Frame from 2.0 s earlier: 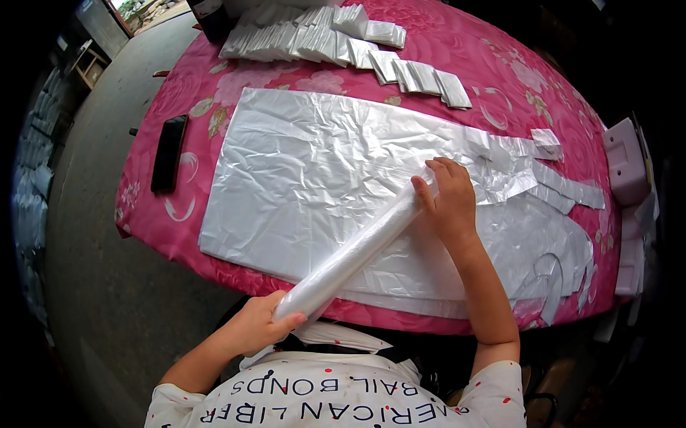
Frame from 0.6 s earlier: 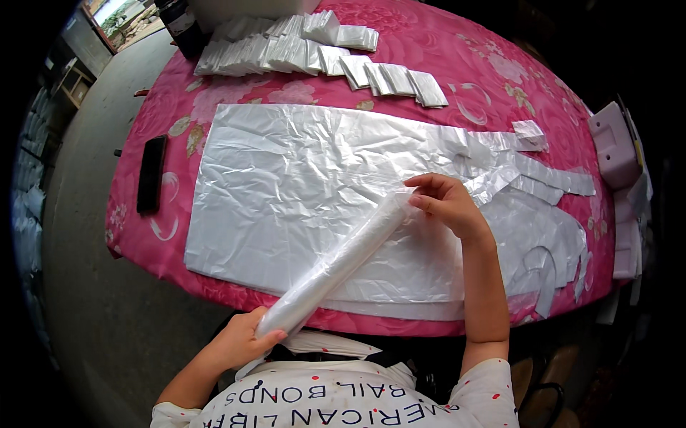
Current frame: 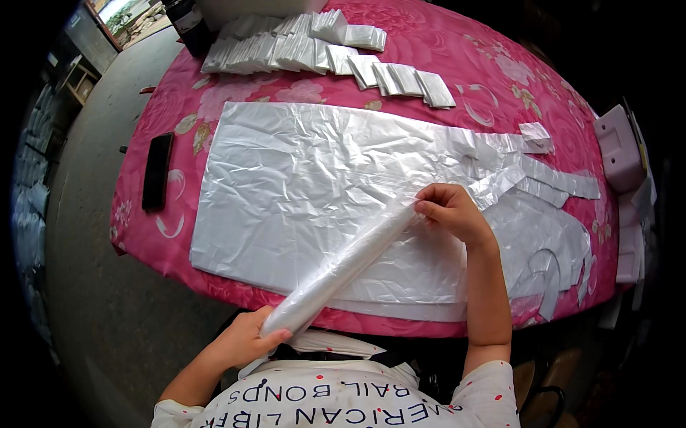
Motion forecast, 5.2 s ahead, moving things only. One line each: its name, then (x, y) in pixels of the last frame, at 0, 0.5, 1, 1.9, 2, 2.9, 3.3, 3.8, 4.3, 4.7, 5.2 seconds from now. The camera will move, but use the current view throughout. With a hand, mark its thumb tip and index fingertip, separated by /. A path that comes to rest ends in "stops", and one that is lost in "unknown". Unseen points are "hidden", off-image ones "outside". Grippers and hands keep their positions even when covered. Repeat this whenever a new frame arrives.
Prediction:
white plastic pipe: (342, 267) (342, 275) (343, 275) (342, 276) (342, 276) (342, 277) (343, 279) (342, 280) (322, 296) (285, 356) (355, 239)
translucent white plastic apron: (346, 263) (347, 271) (350, 270) (355, 268) (355, 268) (355, 267) (355, 269) (356, 269) (381, 248) (439, 202) (384, 196)
right hand: (416, 204)/(415, 203) (415, 214)/(416, 205) (420, 205)/(425, 210) (428, 210)/(429, 213) (425, 212)/(424, 214) (423, 211)/(427, 213) (428, 211)/(429, 207) (423, 214)/(424, 219) (461, 173)/(460, 179) (504, 156)/(503, 160) (429, 138)/(429, 144)

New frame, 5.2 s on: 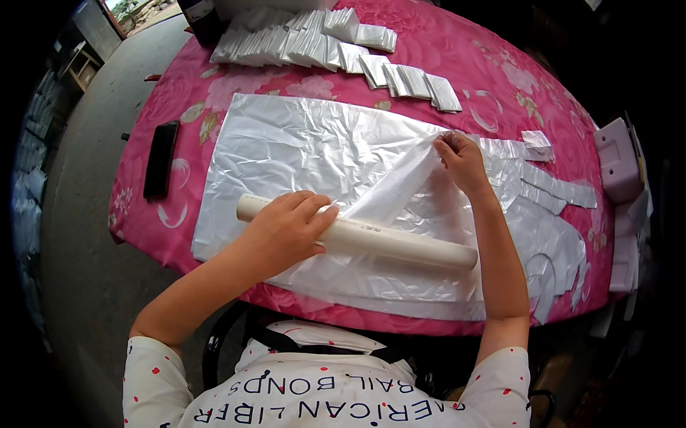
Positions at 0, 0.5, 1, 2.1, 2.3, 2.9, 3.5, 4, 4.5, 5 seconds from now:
white plastic pipe: (359, 235) (360, 239) (376, 228) (387, 148) (392, 139) (386, 147) stops
translucent white plastic apron: (388, 195) (376, 209) (376, 204) (366, 220) (368, 219) (367, 232) (368, 264) (377, 264) (375, 221) (374, 211)
left hand: (323, 261)/(332, 226) (349, 333)/(367, 280) (363, 338)/(375, 289) (354, 313)/(375, 289) (351, 316)/(374, 294) (337, 302)/(350, 295) (340, 301)/(353, 275) (347, 267)/(362, 255) (357, 243)/(343, 193) (373, 271)/(369, 222)
right hand: (435, 140)/(434, 146) (424, 140)/(431, 125) (391, 249)/(387, 213) (391, 165)/(385, 133) (394, 154)/(389, 123) (380, 277)/(348, 257) (371, 282)/(360, 261) (373, 273)/(373, 257) (382, 226)/(387, 232) (380, 209)/(390, 238)

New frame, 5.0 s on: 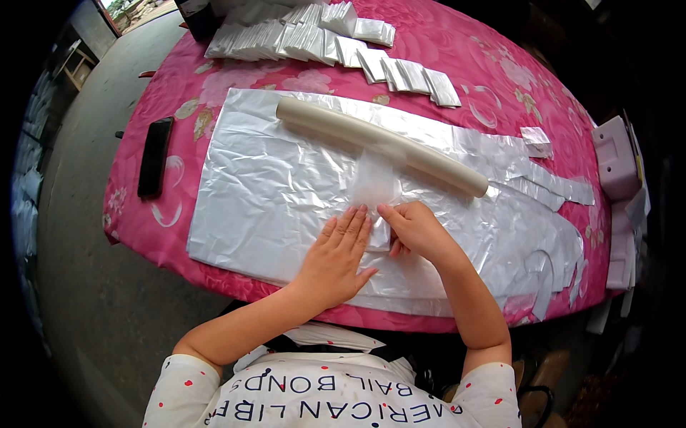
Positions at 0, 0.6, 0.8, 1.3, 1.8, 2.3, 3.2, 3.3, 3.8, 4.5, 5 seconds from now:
translucent white plastic apron: (372, 208) (378, 208) (376, 203) (370, 230) (367, 230) (367, 222) (373, 187) (373, 187) (363, 198) (284, 303) (481, 90)
left hand: (372, 268)/(367, 218) (357, 237)/(367, 208) (356, 240)/(365, 212) (355, 269)/(369, 243) (343, 268)/(362, 241) (343, 245)/(363, 226) (390, 224)/(366, 160) (390, 224)/(366, 161) (369, 245)/(357, 193) (298, 331)/(297, 325) (310, 327)/(313, 312)
right hand: (378, 206)/(389, 234) (388, 232)/(398, 204) (378, 251)/(375, 220) (391, 236)/(376, 220) (388, 237)/(376, 221) (385, 239)/(373, 226) (380, 191)/(394, 203) (381, 194)/(395, 205) (364, 193)/(369, 163) (279, 304)/(257, 262) (487, 90)/(495, 83)

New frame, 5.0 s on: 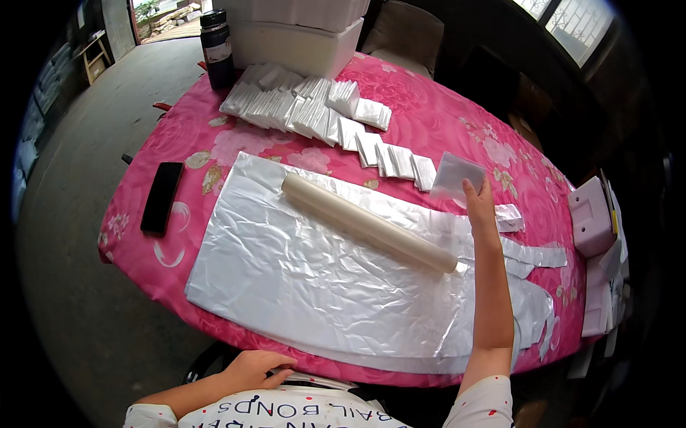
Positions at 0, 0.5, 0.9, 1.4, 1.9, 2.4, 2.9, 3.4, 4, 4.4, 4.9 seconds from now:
white plastic pipe: (370, 224) (361, 244) (389, 289) (403, 303) (403, 303) (401, 305) (402, 305) (401, 316) stops
translucent white plastic apron: (458, 178) (463, 190) stops
translucent white plastic apron: (348, 264) (348, 264) (348, 264) (348, 264) (374, 276) (354, 282) (351, 279) (350, 273) (349, 269) stops
left hand: (291, 375)/(295, 363) (338, 342)/(350, 313) (402, 357)/(415, 315) (405, 372)/(417, 336) (417, 365)/(425, 332) (305, 289)/(308, 286) (293, 273)/(305, 256) (386, 324)/(391, 289) stops
right hand: (464, 177)/(472, 169) (390, 311)/(397, 284) (423, 317)/(427, 290) (507, 293)/(509, 289) (462, 315)/(465, 311) (403, 365)/(415, 350) (387, 375)/(396, 371) (390, 374)/(398, 374) (459, 226)/(452, 212) (465, 228)/(462, 218) (503, 259)/(518, 245)

